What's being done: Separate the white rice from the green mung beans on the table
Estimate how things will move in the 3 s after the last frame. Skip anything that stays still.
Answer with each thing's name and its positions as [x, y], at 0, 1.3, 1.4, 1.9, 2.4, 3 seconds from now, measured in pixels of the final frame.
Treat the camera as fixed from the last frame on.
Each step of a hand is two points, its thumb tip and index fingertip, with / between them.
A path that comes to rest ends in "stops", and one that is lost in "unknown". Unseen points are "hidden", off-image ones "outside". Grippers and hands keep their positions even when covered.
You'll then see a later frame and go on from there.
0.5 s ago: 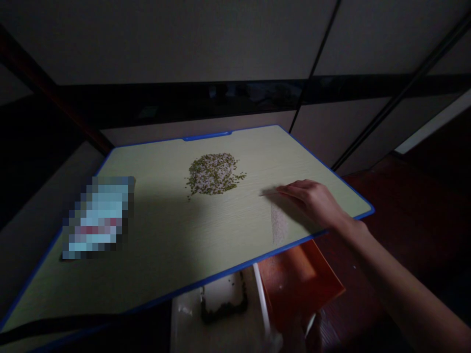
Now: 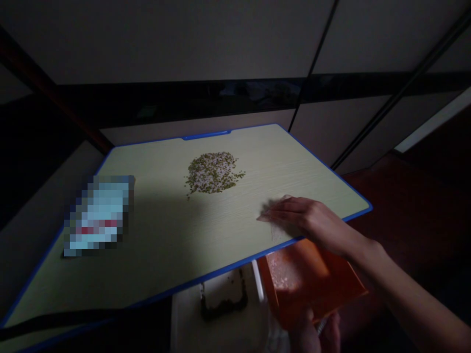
small pile of white rice: [278, 233] [286, 234] [286, 235] [286, 243] [286, 261] [285, 266]
left hand: [303, 299]/[321, 309] [311, 298]/[317, 299] [311, 298]/[316, 299] [309, 298]/[320, 302] [313, 296]/[318, 298] [312, 301]/[318, 302]
right hand: [283, 218]/[261, 218] [293, 212]/[276, 209] [293, 214]/[275, 210] [303, 238]/[279, 233] [310, 224]/[286, 222] [314, 237]/[290, 241]

